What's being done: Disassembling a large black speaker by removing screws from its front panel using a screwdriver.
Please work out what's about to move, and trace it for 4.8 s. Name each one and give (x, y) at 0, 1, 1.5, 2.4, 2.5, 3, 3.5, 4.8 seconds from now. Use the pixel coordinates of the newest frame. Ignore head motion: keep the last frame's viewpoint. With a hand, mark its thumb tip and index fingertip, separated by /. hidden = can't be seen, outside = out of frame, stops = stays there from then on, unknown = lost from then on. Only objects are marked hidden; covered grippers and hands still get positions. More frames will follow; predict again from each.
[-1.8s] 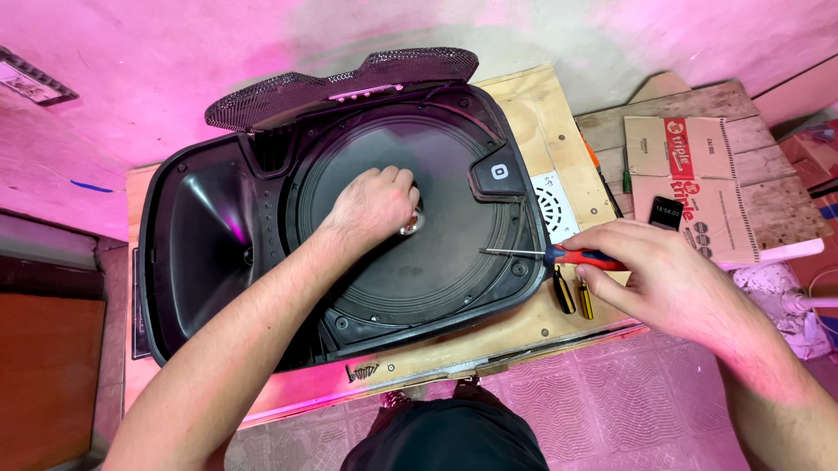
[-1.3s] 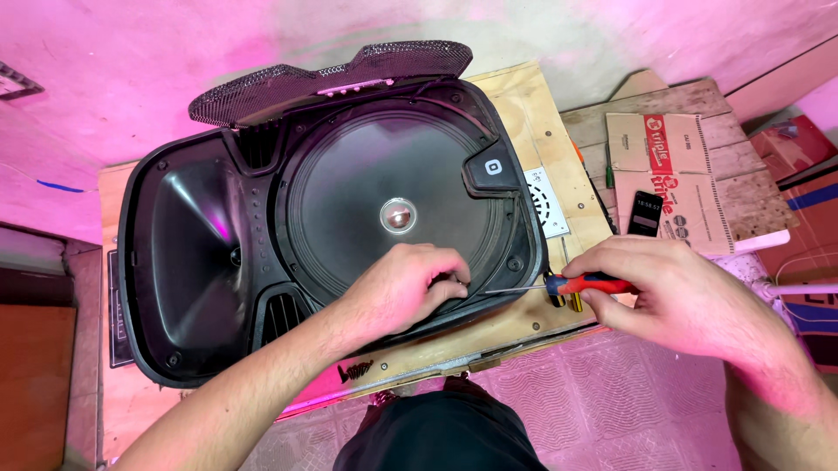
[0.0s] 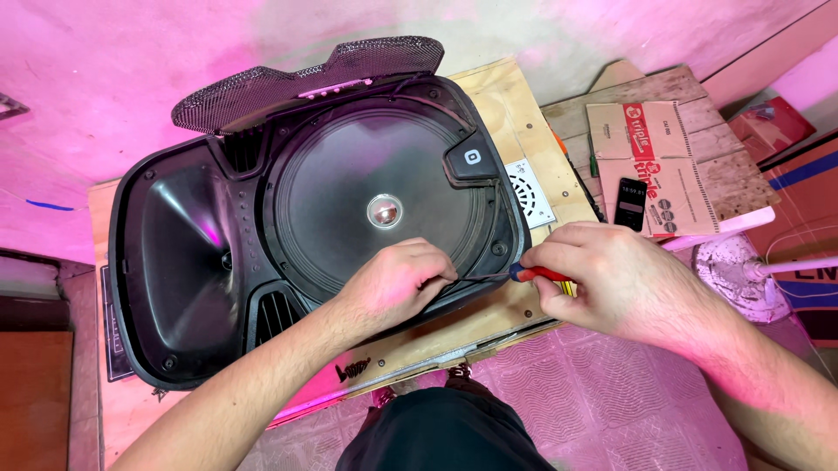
red and blue screwdriver: (520, 272) (513, 268) (499, 264) (475, 269) (480, 259) (468, 264) (459, 267) hidden
left hand: (452, 278)/(450, 283) (451, 281)/(454, 279) (449, 282)/(458, 277) (450, 279)/(456, 275) (454, 282)/(461, 271) (464, 275)/(472, 271) (465, 273)/(469, 267) (459, 278)/(460, 275)
right hand: (539, 285)/(535, 275) (528, 279)/(520, 265) (522, 268)/(533, 268) (489, 280)/(489, 271) (480, 271)/(486, 269) (474, 259)/(490, 250) (477, 294)/(471, 252) (476, 276)/(482, 271)

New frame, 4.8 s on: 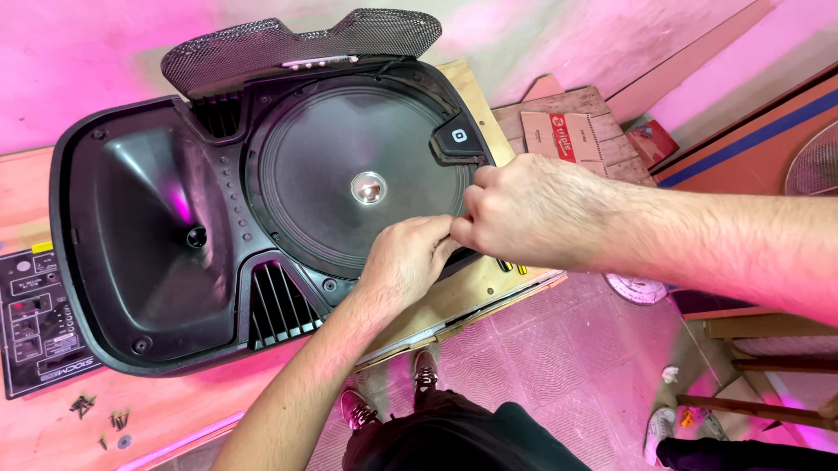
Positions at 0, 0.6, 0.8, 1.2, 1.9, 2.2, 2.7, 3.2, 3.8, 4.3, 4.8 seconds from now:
red and blue screwdriver: hidden (473, 228) (479, 226) (480, 232) (479, 229) (487, 231) (489, 231) (493, 235) (493, 231) (483, 230) (471, 230)
left hand: (454, 240)/(455, 237) (440, 284)/(417, 255) stops
right hand: (486, 225)/(491, 221) (503, 218)/(519, 229) (491, 224)/(530, 226) (492, 228)/(527, 236) (500, 229)/(522, 227) (491, 237)/(527, 240) (492, 235)/(531, 244) (497, 236)/(535, 249) (503, 234)/(531, 224) (500, 224)/(516, 227) (489, 220)/(506, 224)

